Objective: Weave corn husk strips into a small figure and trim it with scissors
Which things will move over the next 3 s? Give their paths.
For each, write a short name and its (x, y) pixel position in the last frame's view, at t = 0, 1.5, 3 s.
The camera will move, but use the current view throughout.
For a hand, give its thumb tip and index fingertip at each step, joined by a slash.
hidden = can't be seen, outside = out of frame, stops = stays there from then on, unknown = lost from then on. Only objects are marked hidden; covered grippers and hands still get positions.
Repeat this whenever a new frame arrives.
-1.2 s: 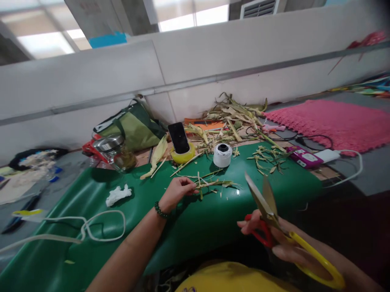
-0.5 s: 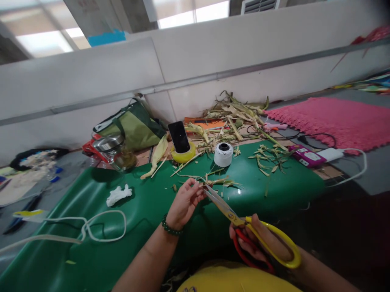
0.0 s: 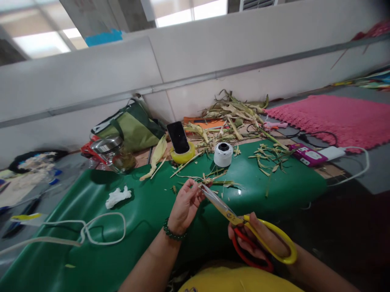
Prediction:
scissors with red and yellow handles: (238, 221) (286, 172) (308, 197)
small woven corn husk figure: (202, 183) (192, 195) (205, 219)
left hand: (201, 182)/(194, 188) (154, 134)/(150, 142) (215, 233)/(215, 229)
right hand: (247, 211)/(229, 237) (286, 175)/(292, 175) (207, 216)/(208, 216)

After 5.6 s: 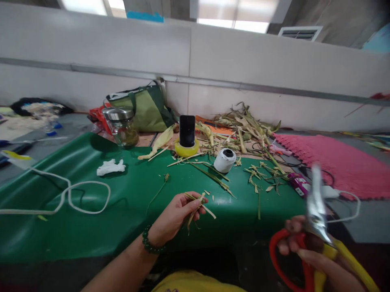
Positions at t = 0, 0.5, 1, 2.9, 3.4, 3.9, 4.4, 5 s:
scissors with red and yellow handles: (320, 235) (277, 231) (243, 239) (257, 241) (249, 225) (216, 208) (219, 211) (209, 210)
small woven corn husk figure: (200, 202) (201, 208) (204, 212) (189, 199) (207, 217) (182, 218) (179, 225) (159, 209)
left hand: (204, 199)/(206, 203) (207, 205)/(209, 210) (212, 210)/(212, 219) (195, 199)/(190, 199) (224, 232)/(215, 215) (203, 210)/(199, 223) (196, 207)/(201, 217) (181, 206)/(181, 211)
right hand: (292, 240)/(288, 229) (278, 255)/(254, 216) (251, 279)/(237, 246) (256, 266)/(242, 250) (245, 228)/(229, 219) (239, 215)/(228, 230) (243, 218)/(237, 241) (235, 215)/(232, 231)

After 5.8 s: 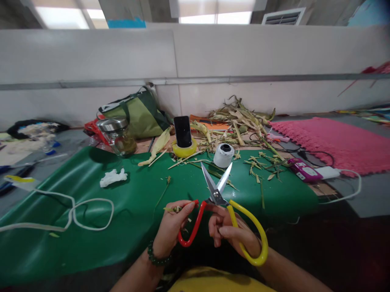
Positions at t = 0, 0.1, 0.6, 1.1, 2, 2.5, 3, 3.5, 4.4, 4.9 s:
scissors with red and yellow handles: (218, 203) (220, 204) (225, 207) (231, 207) (261, 207) (258, 221) (245, 237) (247, 240) (257, 233) (263, 230)
small woven corn husk figure: (175, 210) (176, 209) (179, 201) (185, 203) (187, 203) (179, 196) (187, 205) (190, 208) (192, 205) (196, 208)
left hand: (198, 202)/(196, 211) (199, 202)/(198, 211) (200, 201)/(199, 212) (208, 203)/(205, 212) (195, 199)/(195, 201) (186, 191)/(189, 190) (198, 207)/(193, 206) (200, 211)/(194, 210) (196, 207)/(192, 205) (198, 206)/(192, 204)
right hand: (220, 233)/(203, 212) (226, 244)/(199, 219) (251, 240)/(215, 223) (241, 251)/(213, 212) (254, 247)/(230, 204) (259, 249)/(240, 217) (262, 271)/(237, 245) (260, 269)/(237, 249) (246, 241)/(244, 242) (253, 237)/(240, 217)

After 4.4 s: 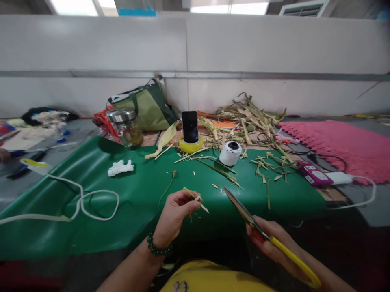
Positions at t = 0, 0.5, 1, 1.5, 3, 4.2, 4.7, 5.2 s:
scissors with red and yellow handles: (262, 232) (268, 229) (235, 222) (248, 233) (243, 237) stops
small woven corn husk figure: (197, 199) (202, 202) (215, 213) (193, 192) (197, 195) hidden (196, 198) (195, 197)
left hand: (202, 202)/(197, 199) (205, 200)/(198, 198) (217, 214)/(215, 213) (194, 193)/(190, 195) (198, 197)/(194, 197) unknown
right hand: (251, 239)/(248, 239) (258, 235)/(245, 215) (218, 217)/(219, 208) (252, 266)/(230, 219) (237, 247)/(237, 249) (245, 253)/(238, 251) (237, 253)/(239, 252) (238, 254)/(237, 251)

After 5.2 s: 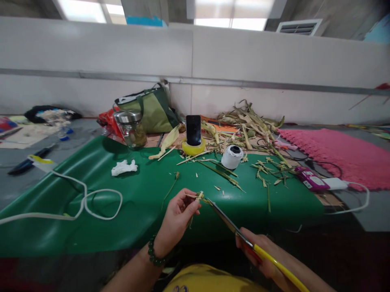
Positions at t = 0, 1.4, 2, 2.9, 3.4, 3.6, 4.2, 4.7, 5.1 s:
scissors with red and yellow handles: (246, 240) hidden (272, 178) stops
small woven corn husk figure: (200, 197) (193, 178) (206, 151) (196, 149) (189, 149) (191, 149) (193, 146) (194, 150) (200, 151)
left hand: (203, 199)/(198, 200) (197, 182)/(192, 179) (213, 155)/(207, 153) (197, 149)/(196, 152) (189, 144)/(186, 148) (181, 135)/(190, 142) (194, 149)/(195, 148) (198, 152)/(198, 152) (202, 164)/(201, 163)

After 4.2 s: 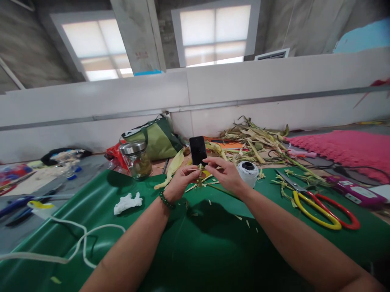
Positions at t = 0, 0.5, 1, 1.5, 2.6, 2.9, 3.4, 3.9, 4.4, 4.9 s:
small woven corn husk figure: (202, 169) (203, 173) (210, 173) (207, 174) (203, 170) (201, 167) (301, 156) hidden hidden hidden
long green husk leaf: (219, 189) (219, 189) (219, 189) (219, 189) (219, 189) (219, 189) (219, 189) (219, 189) (223, 193) (256, 213)
pale straight husk strip: (191, 188) (191, 188) (191, 188) (191, 188) (191, 188) (191, 188) (191, 188) (191, 188) (202, 184) (196, 181)
left hand: (203, 172)/(203, 171) (207, 175)/(208, 174) (216, 189)/(213, 188) (214, 183)/(213, 178) (181, 156)/(195, 164) (189, 160)/(197, 166) (197, 165)/(197, 167) (194, 166)/(193, 168) (198, 183)/(197, 184) unknown
right hand: (206, 168)/(202, 164) (204, 171)/(203, 169) (209, 163)/(212, 156) (205, 168)/(209, 162) (199, 178)/(203, 174) (200, 174)/(203, 175) (296, 159)/(296, 163) (280, 170)/(286, 175) (227, 196)/(226, 191) (240, 188)/(239, 189)

